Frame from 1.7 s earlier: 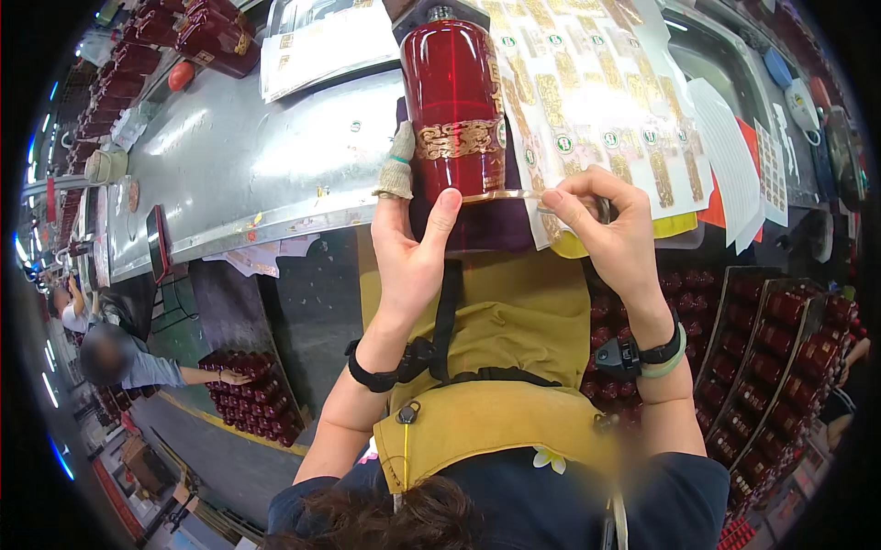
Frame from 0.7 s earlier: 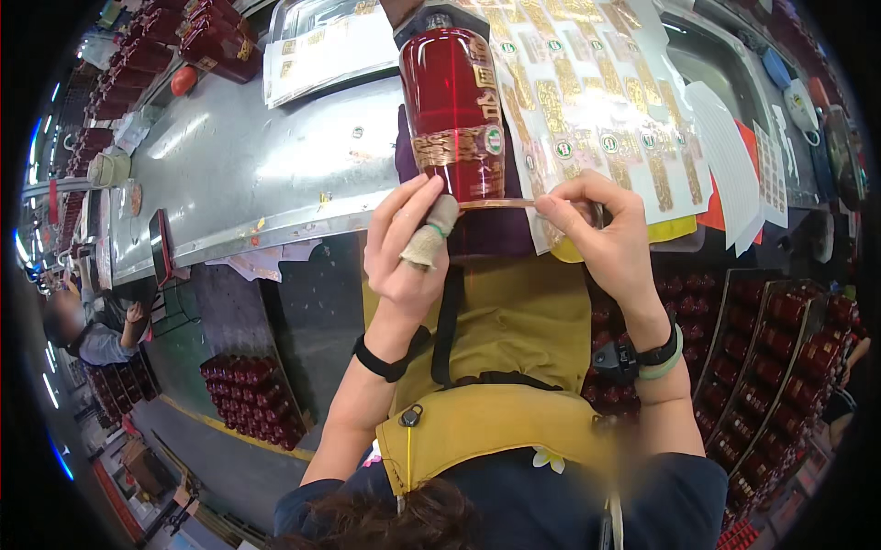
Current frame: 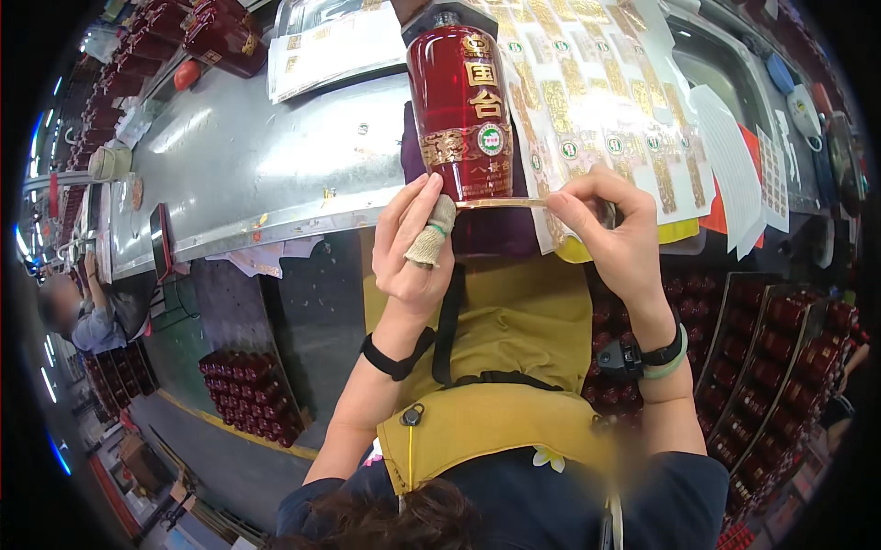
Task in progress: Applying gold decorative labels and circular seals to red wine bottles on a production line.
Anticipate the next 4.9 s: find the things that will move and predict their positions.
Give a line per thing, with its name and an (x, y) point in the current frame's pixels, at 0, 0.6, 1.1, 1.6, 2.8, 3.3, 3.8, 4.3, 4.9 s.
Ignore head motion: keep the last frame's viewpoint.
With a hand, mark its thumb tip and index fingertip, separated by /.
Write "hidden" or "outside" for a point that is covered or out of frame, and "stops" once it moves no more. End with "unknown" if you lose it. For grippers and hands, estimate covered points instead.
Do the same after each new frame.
dark green scraper card: (607, 213) (616, 203) (564, 203) hidden hidden hidden hidden hidden hidden
left hand: (442, 205)/(442, 196) (443, 201)/(442, 198) (453, 204)/(449, 192) (452, 200)/(452, 192) (457, 203)/(466, 190) (440, 204)/(440, 193) (446, 203)/(433, 182) (444, 201)/(435, 181) (468, 203)/(475, 188)
right hand: (550, 203)/(556, 205) (571, 195)/(572, 198) (518, 207)/(527, 188) (512, 201)/(516, 211) (527, 196)/(532, 193) (527, 200)/(532, 199) (536, 203)/(541, 202) (527, 201)/(534, 201) (525, 194)/(532, 193)

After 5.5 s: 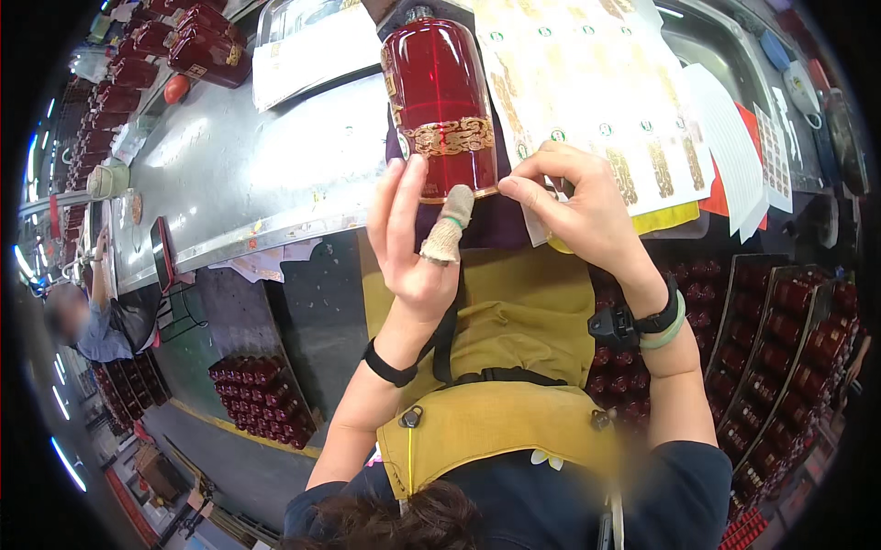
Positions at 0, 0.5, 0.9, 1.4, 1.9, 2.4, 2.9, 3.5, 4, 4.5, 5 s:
thin gold strip: (480, 192) (471, 195) (470, 195) (478, 193) (473, 193) (466, 195) (462, 197) (469, 193) (459, 196) (468, 194) hidden
dark green scraper card: hidden hidden hidden hidden hidden hidden hidden hidden (537, 183) (540, 186) (557, 193)
left hand: (440, 200)/(444, 178) (430, 200)/(418, 176) (434, 195)/(426, 176) (446, 199)/(436, 173) (434, 199)/(428, 177) (428, 202)/(419, 178) (428, 196)/(423, 180) (432, 196)/(424, 177) (428, 200)/(420, 179) (437, 202)/(427, 180) (482, 199)/(440, 171)
right hand: (508, 186)/(514, 183) (504, 188)/(513, 185) (501, 187)/(512, 185) (506, 189)/(512, 188) (502, 188)/(513, 185) (499, 189)/(511, 187) (493, 190)/(508, 187) (510, 167)/(523, 159) (480, 187)/(495, 181) (484, 180)/(494, 177) (568, 170)/(558, 154)

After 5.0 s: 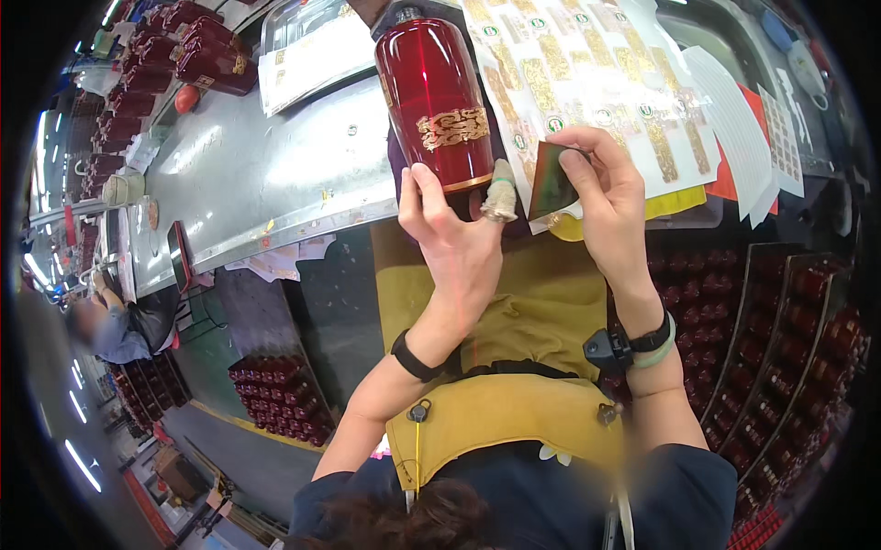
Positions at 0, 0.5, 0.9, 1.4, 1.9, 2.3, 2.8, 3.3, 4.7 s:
dark green scraper card: (553, 180) (501, 210) (498, 209) (500, 209) (500, 210) (499, 209) (537, 187) (450, 171) (475, 132)
left hand: (484, 190)/(438, 164) (437, 188)/(425, 155) (450, 181)/(457, 157) (435, 187)/(423, 158) (434, 190)/(414, 158) (430, 188)/(406, 154) (438, 188)/(396, 151) (440, 187)/(399, 145) (445, 187)/(401, 139)
right hand: (563, 156)/(552, 141) (502, 174)/(501, 164) (504, 175)/(503, 166) (505, 177)/(504, 167) (502, 176)/(502, 165) (509, 173)/(509, 162) (539, 159)/(539, 142) (462, 170)/(443, 152) (497, 167)/(471, 153)

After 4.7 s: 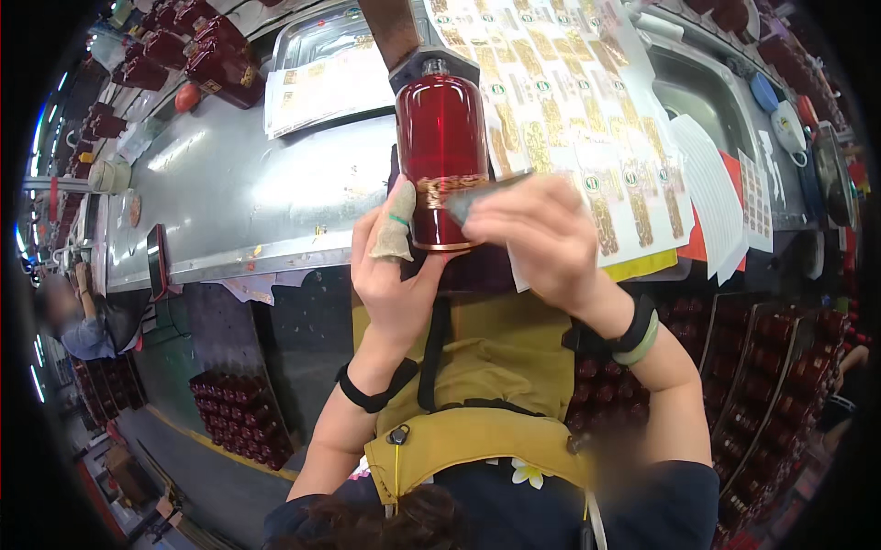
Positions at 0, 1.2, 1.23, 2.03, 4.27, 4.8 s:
red bottle with gold labels: (443, 157) (444, 160) (443, 161) (447, 160) (623, 451) (562, 437)
dark green scraper card: (482, 197) (462, 157) (459, 189) (451, 238) hidden hidden
left hand: (439, 238)/(407, 190) (437, 244)/(402, 178) (440, 245)/(401, 177) (435, 246)/(402, 182) (584, 252)/(604, 209) (592, 287)/(604, 257)
right hand: (496, 231)/(477, 217) (475, 194)/(459, 190) (476, 217)/(458, 214) (488, 244)/(466, 238) (639, 461)/(638, 466) (564, 445)/(562, 448)

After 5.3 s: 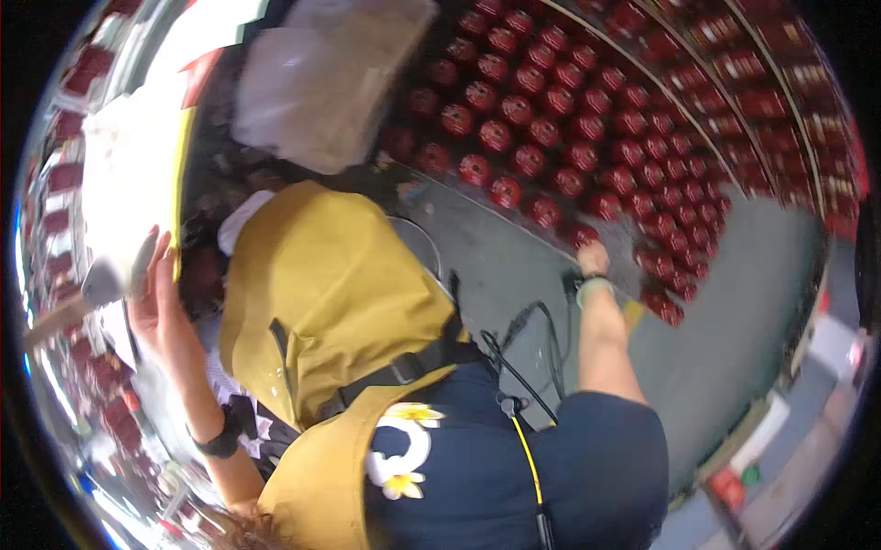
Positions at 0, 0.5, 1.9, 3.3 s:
red bottle with gold labels: (113, 376) (113, 376) (136, 309) (148, 302)
white backing sheet: (220, 24) (220, 24) (220, 24) (245, 15)
left hand: (159, 263)/(153, 236) (155, 355)/(142, 347) (113, 319)/(131, 292) (172, 323)/(136, 330)
right hand: (587, 246)/(588, 242) (548, 86)/(544, 80) (156, 353)/(110, 292) (286, 30)/(292, 17)

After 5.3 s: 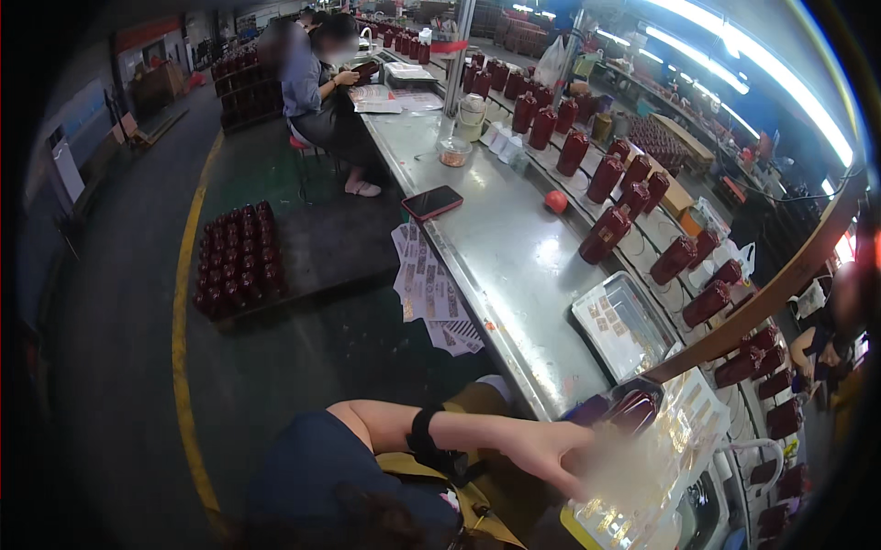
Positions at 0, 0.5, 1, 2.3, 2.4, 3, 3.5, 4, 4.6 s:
red bottle with gold labels: (624, 410) (624, 410) (624, 410) (624, 410) (624, 410) (615, 425) stops
thin gold strip: hidden hidden hidden hidden hidden hidden (610, 489) (606, 478) (581, 456)
dark green scraper card: hidden hidden hidden hidden hidden (624, 536) (617, 518) (613, 506) (596, 490)
left hand: (573, 502)/(606, 466) outside unknown

